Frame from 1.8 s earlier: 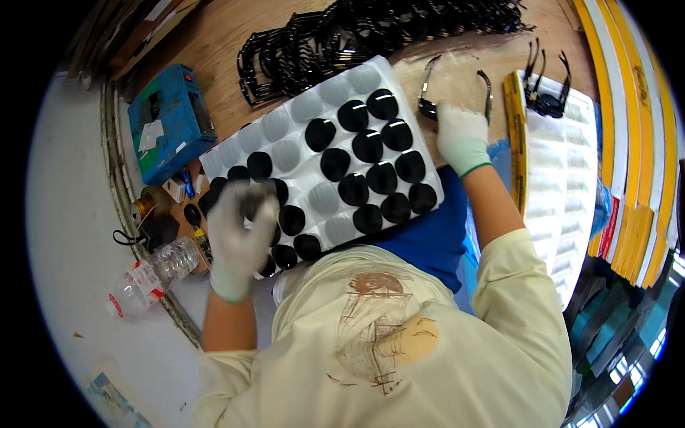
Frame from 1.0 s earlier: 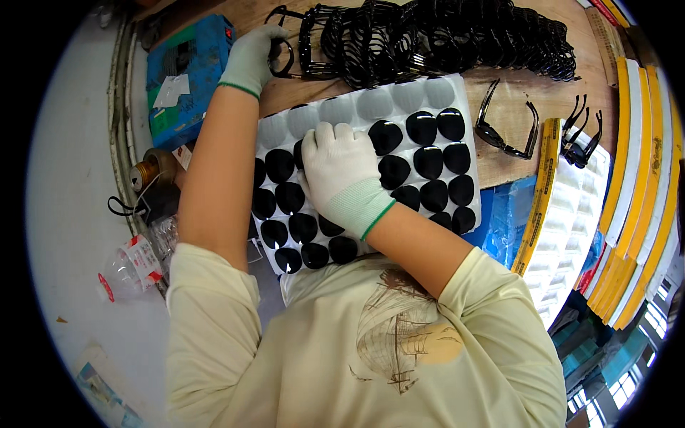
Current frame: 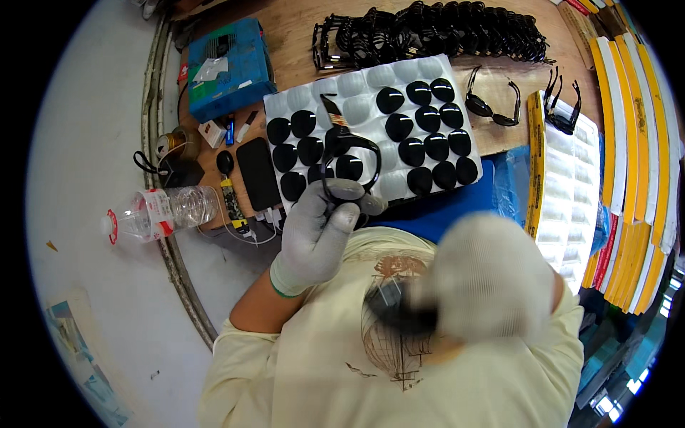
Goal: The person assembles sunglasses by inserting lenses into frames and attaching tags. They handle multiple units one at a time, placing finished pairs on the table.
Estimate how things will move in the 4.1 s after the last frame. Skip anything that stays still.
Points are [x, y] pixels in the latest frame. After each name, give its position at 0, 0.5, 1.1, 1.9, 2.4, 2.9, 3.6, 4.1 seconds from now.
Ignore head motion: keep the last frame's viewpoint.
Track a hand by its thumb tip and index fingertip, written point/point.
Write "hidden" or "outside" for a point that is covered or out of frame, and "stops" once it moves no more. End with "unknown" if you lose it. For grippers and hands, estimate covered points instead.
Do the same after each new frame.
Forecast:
black sunglasses frame with decorated temples: [349, 166] [377, 190] [385, 206] [385, 218] [376, 213] [379, 210] [458, 157] [453, 148]
dark sunglass lens: [398, 308] [386, 199] [391, 205] [386, 221] [378, 214] [382, 211] [484, 179] [476, 178]
dark sunglass lens: [390, 100] [390, 100] [390, 100] [390, 100] [390, 100] [390, 100] [383, 98] [365, 86]
left hand: [349, 211]/[354, 191] [369, 218]/[373, 208] [369, 230]/[379, 221] [360, 238]/[364, 235] [371, 246]/[360, 231] [378, 230]/[362, 216] [391, 104]/[362, 92] [377, 89]/[358, 86]
right hand: [437, 323]/[413, 305] [405, 202]/[400, 177] [408, 208]/[395, 211] [405, 230]/[404, 243] [393, 234]/[397, 235] [391, 227]/[400, 222] [483, 186]/[456, 184] [471, 203]/[450, 174]

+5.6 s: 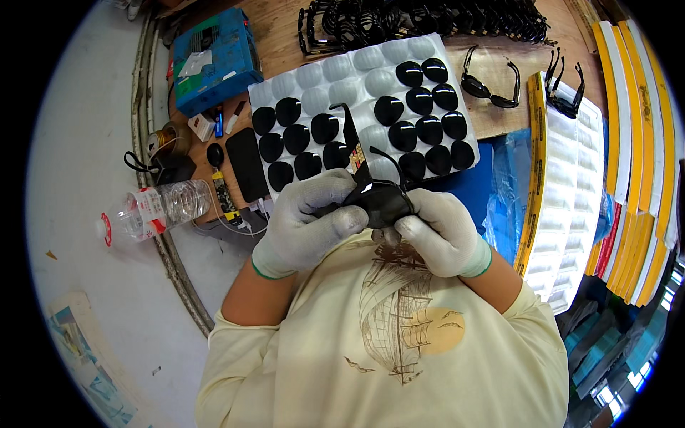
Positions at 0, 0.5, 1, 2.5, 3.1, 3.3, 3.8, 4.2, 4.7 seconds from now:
black sunglasses frame with decorated temples: [379, 200] [382, 207] [384, 183] [368, 200] [376, 198] [378, 199] [369, 211] [360, 210] [375, 240]
dark sunglass lens: [383, 204] [386, 213] [388, 181] [372, 203] [377, 199] [377, 200] [368, 213] [358, 208] [375, 244]
left hand: [362, 216]/[362, 210] [363, 227]/[359, 226] [372, 208]/[376, 187] [342, 205]/[351, 206] [363, 223]/[355, 211] [366, 225]/[357, 214] [347, 224]/[353, 215] [342, 242]/[343, 228] [367, 279]/[363, 255]
right hand: [400, 224]/[387, 224] [400, 234]/[397, 231] [392, 213]/[395, 210] [386, 225]/[379, 220] [383, 223]/[381, 216] [376, 232]/[391, 220] [373, 237]/[384, 220] [386, 248]/[363, 197] [393, 260]/[368, 220]

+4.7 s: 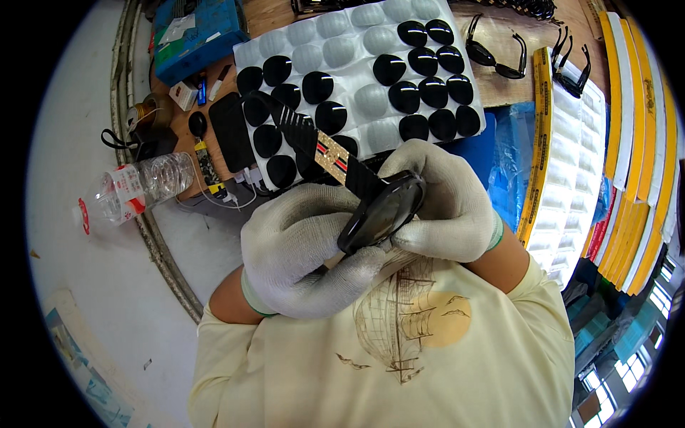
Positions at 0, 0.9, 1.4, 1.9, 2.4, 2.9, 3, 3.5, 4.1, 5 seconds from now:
black sunglasses frame with decorated temples: [381, 209] [363, 174] [360, 174] [407, 129] [362, 179] [500, 73] [495, 68] [492, 68] [586, 102] [604, 134]
dark sunglass lens: [384, 213] [361, 173] [361, 172] [419, 121] [365, 176] hidden hidden hidden hidden hidden
assembled black sunglasses: [495, 64] [495, 64] [495, 64] [495, 64] [495, 64] [495, 64] [490, 62] [484, 66] [584, 99] [607, 131]
left hand: [372, 256]/[367, 227] [344, 201]/[333, 169] [339, 201]/[335, 174] [226, 149]/[318, 122] [351, 210]/[342, 187] [347, 177]/[351, 154] [358, 170]/[365, 150] [401, 141]/[404, 129] [464, 150]/[463, 144] [457, 174]/[460, 166]
right hand: [403, 233]/[372, 185] [385, 201]/[372, 192] [392, 208]/[364, 181] [431, 154]/[399, 134] [371, 204]/[366, 159] [494, 82]/[499, 60] [492, 72]/[496, 56] [488, 78]/[484, 75] [588, 108]/[584, 99] [551, 176]/[563, 171]

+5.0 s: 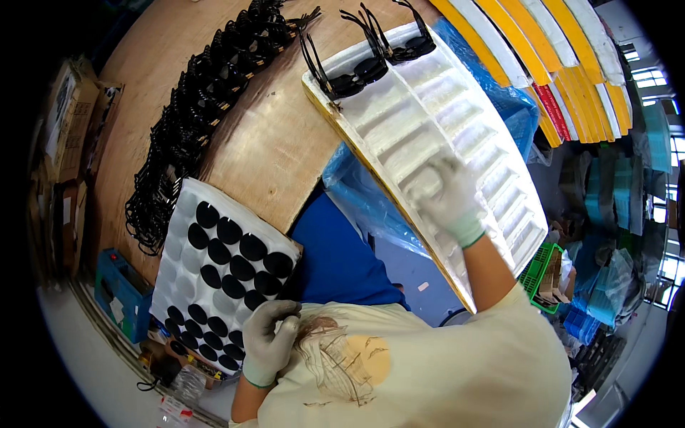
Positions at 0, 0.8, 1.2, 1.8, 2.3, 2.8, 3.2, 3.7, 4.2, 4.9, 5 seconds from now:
white slotted tray with yellow edge: [441, 155] [446, 187] [447, 193] [425, 241] stops
left hand: [291, 321]/[293, 309] [267, 364]/[268, 357] [267, 348]/[263, 346] [274, 356]/[279, 359] [271, 352]/[276, 355] [272, 353]/[274, 356] [272, 355]/[273, 357] [273, 353]/[275, 357] [175, 332]/[174, 333] [157, 321]/[155, 320] [158, 320]/[156, 319]
right hand: [421, 185]/[434, 160] [399, 208]/[410, 191] [399, 204]/[414, 182] [328, 301]/[328, 297] [319, 319]/[319, 313] [326, 319]/[325, 310] [326, 269]/[322, 258] [320, 264]/[320, 258] [324, 262]/[323, 258] [334, 260]/[334, 253] [334, 258]/[333, 250]

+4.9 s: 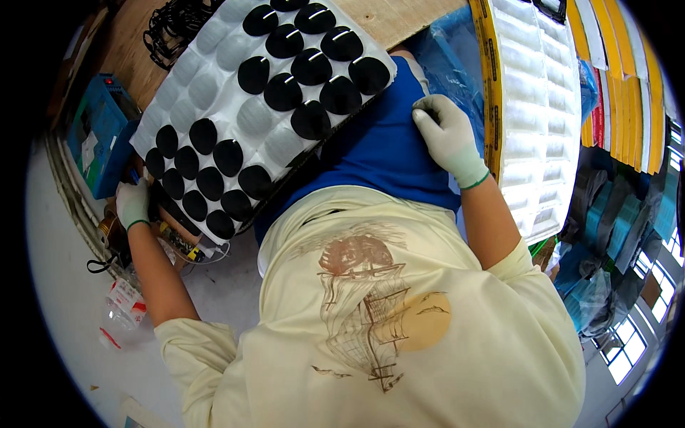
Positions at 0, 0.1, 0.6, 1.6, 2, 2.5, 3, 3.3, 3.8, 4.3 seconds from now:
blue lighter with orange top: [135, 177] [135, 177] [150, 188] [215, 232] [463, 137] [435, 130] [411, 135] stops
left hand: [134, 183]/[132, 183] [135, 180]/[133, 181] [139, 178]/[132, 188] [200, 253]/[198, 235] [387, 200]/[388, 176] stops
right hand: [419, 113]/[416, 109] [419, 111]/[416, 106] [398, 120]/[398, 114] [357, 227]/[338, 173] [451, 144]/[439, 135] [425, 137]/[432, 134] [410, 141]/[426, 134] stops

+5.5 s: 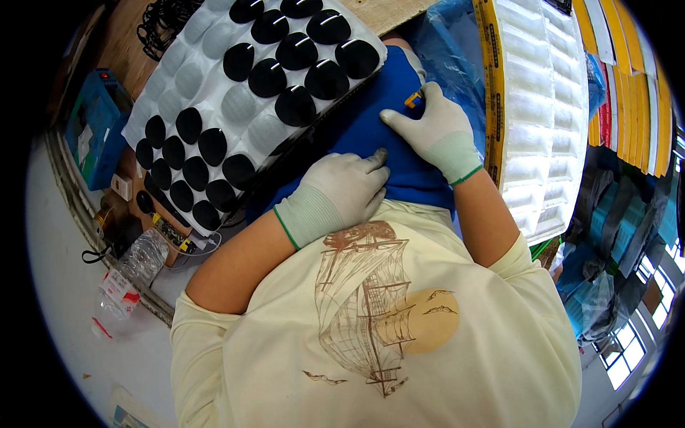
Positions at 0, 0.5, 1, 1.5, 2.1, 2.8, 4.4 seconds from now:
blue lighter with orange top: [417, 103] [418, 114] [407, 113] [405, 113] [403, 114] [409, 113] [442, 88]
left hand: [377, 192]/[377, 174] [374, 190]/[376, 172] [374, 189]/[376, 171] [376, 186]/[375, 171] [375, 187]/[374, 170] [374, 187]/[374, 171] [313, 214]/[317, 195]
right hand: [391, 112]/[428, 93] [405, 120]/[419, 94] [404, 121]/[409, 91] [404, 121]/[408, 93] [403, 120]/[408, 94] [397, 121]/[412, 90] [421, 98]/[435, 81]

